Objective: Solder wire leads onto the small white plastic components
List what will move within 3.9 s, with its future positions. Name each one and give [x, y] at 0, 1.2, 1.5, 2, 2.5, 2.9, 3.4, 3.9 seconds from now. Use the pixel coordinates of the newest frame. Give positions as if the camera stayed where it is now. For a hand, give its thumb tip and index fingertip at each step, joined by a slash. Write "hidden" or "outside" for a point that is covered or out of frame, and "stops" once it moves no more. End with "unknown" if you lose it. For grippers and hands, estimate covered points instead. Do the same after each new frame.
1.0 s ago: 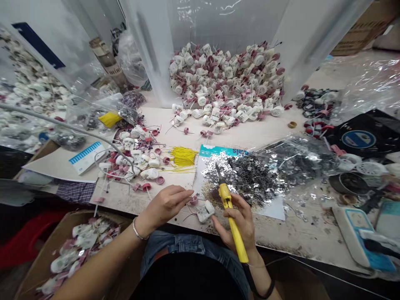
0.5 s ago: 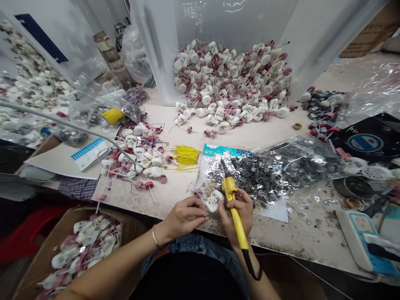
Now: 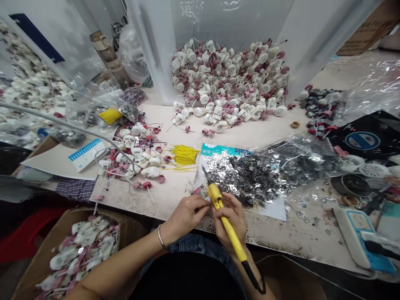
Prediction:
yellow soldering iron: [221, 212] [237, 249] [235, 251] [235, 224] [227, 211] [226, 205] [243, 217] [261, 212]
white plastic component with pink cap: [211, 203] [212, 202] [212, 202] [211, 202] [189, 209] hidden hidden hidden
white plastic component with pink cap: hidden hidden hidden hidden hidden hidden [176, 107] [197, 135]
left hand: [209, 207]/[213, 210] [205, 206]/[206, 216] [204, 207]/[205, 216] [203, 208]/[204, 217] [186, 220]/[190, 202] [148, 219]/[148, 209] [189, 114]/[184, 110] [203, 134]/[204, 139]
right hand: [217, 210]/[217, 217] [248, 265]/[238, 251] [244, 268]/[234, 253] [227, 222]/[225, 226] [215, 211]/[221, 218] [219, 205]/[222, 212] [235, 220]/[239, 230] [250, 214]/[259, 229]

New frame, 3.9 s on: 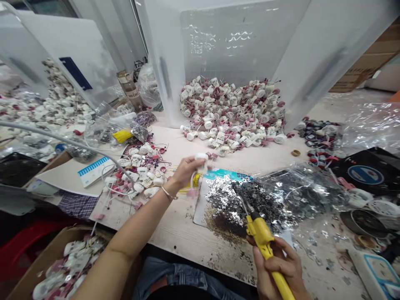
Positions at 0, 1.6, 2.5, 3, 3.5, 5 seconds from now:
yellow soldering iron: [266, 250] [235, 258] outside [266, 299] [267, 299] [256, 281]
white plastic component with pink cap: [201, 161] [228, 234] [230, 232] [230, 231] [230, 231] [215, 242]
left hand: [207, 160]/[208, 164] [220, 250]/[221, 253] [218, 233]/[219, 238] [219, 233]/[220, 238] [220, 234]/[221, 240] [209, 224]/[211, 231]
right hand: [255, 251]/[264, 271] [228, 256]/[234, 267] outside/[271, 299] unknown

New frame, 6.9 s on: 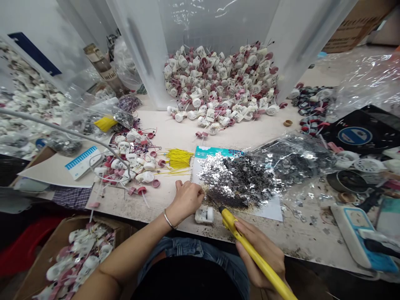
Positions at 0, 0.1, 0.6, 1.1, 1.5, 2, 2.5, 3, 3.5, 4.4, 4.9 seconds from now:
yellow soldering iron: [238, 235] [242, 231] [245, 218] [226, 206] [245, 224] [255, 246] [249, 246] [249, 248] [260, 247] [219, 216] [232, 210]
white plastic component with pink cap: [204, 215] [204, 215] [204, 215] [204, 215] [204, 215] [204, 215] [204, 215] [204, 215] [204, 215] [203, 214] [214, 201]
short yellow wire lead: hidden hidden hidden [180, 172] [185, 170] [214, 199] [217, 200] [217, 200] [218, 199] hidden hidden
left hand: [201, 194]/[202, 200] [201, 194]/[202, 200] [200, 197]/[201, 202] [183, 179]/[184, 181] [182, 172]/[184, 174] [208, 197]/[211, 201] [211, 198]/[213, 202] [211, 197]/[212, 202] [211, 198]/[213, 203] [198, 189]/[202, 186] [208, 206]/[209, 208]
right hand: [241, 242]/[239, 224] [238, 236]/[237, 224] [237, 218]/[233, 214] [224, 207]/[219, 204] [236, 220]/[235, 223] [256, 253]/[260, 238] [254, 260]/[250, 243] [254, 259]/[248, 242] [259, 258]/[266, 244] [213, 214]/[214, 216] [218, 206]/[224, 209]

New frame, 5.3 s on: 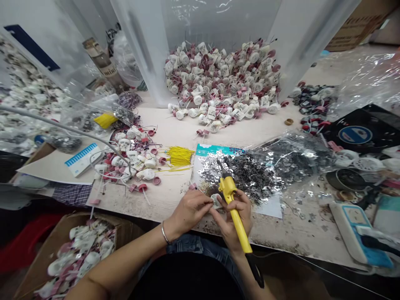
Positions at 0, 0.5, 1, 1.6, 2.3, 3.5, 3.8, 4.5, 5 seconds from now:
yellow soldering iron: [233, 208] [232, 212] [227, 215] [248, 259] [241, 259] [227, 212] [225, 208] [235, 217] [259, 202]
white plastic component with pink cap: [216, 201] [214, 204] [213, 202] [213, 205] [214, 205] [186, 208] hidden hidden hidden
white plastic component with pink cap: [216, 126] [216, 126] [216, 126] [216, 126] [216, 126] [216, 126] [216, 126] [207, 118] [230, 189]
left hand: [212, 203]/[213, 205] [210, 206]/[212, 207] [209, 207]/[210, 209] [205, 211]/[207, 215] [204, 212]/[207, 217] [180, 213]/[181, 203] [101, 250]/[84, 263] [217, 125]/[216, 121] [218, 195]/[228, 197]
right hand: [216, 205]/[225, 209] [219, 207]/[222, 211] [217, 209]/[218, 214] [254, 272]/[249, 260] [250, 273]/[239, 257] [214, 210]/[220, 217] [214, 204]/[219, 211] [227, 219]/[231, 230] [242, 202]/[252, 209]

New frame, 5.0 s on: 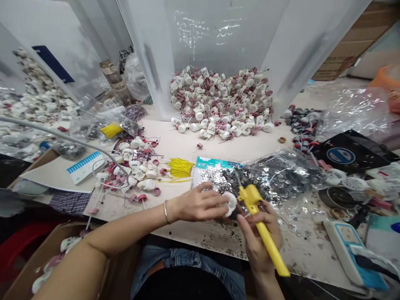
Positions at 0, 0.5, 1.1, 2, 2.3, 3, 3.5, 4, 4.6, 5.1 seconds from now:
yellow soldering iron: [257, 217] [241, 220] [222, 223] [232, 228] [232, 225] [245, 269] [245, 272] [248, 246] [238, 242] [244, 252]
white plastic component with pink cap: [229, 203] [220, 228] [210, 218] [213, 217] [217, 214] [219, 213] [219, 213] [217, 215] [213, 226] [213, 226]
left hand: [217, 208]/[227, 211] [211, 238]/[221, 234] [187, 209]/[187, 226] [209, 226]/[211, 231] [207, 221]/[209, 221] [211, 216]/[212, 220] [211, 216]/[212, 220] [216, 227]/[214, 212] [208, 206]/[211, 210] [208, 205]/[208, 209]
right hand: [241, 216]/[251, 224] [227, 222]/[238, 225] [221, 224]/[216, 224] [218, 228]/[227, 235] [219, 223]/[223, 228] [250, 284]/[249, 264] [252, 287]/[249, 269] [240, 246]/[242, 245] [233, 241]/[236, 233] [247, 258]/[245, 243]

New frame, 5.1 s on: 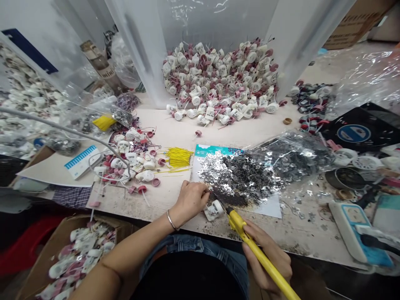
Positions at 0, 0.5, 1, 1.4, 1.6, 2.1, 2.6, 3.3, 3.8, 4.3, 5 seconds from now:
yellow soldering iron: [245, 236] [241, 234] [239, 232] [233, 221] [247, 223] [239, 216] [254, 226] [258, 247] [255, 248] [254, 247] [256, 244]
short yellow wire lead: hidden hidden hidden hidden hidden [179, 171] [187, 174] [223, 197] stops
left hand: [208, 192]/[208, 197] [208, 192]/[208, 198] [207, 193]/[207, 198] [209, 193]/[208, 198] [205, 195]/[204, 201] [182, 181]/[182, 183] [187, 178]/[190, 178] [220, 195]/[218, 199] stops
right hand: [248, 242]/[245, 228] [244, 241]/[239, 226] [245, 240]/[239, 224] [229, 222]/[225, 223] [237, 219]/[237, 224] [232, 212]/[230, 211] [244, 222]/[250, 219] [257, 253]/[259, 239] [256, 254]/[255, 240] [257, 253]/[254, 239] [258, 252]/[258, 238]

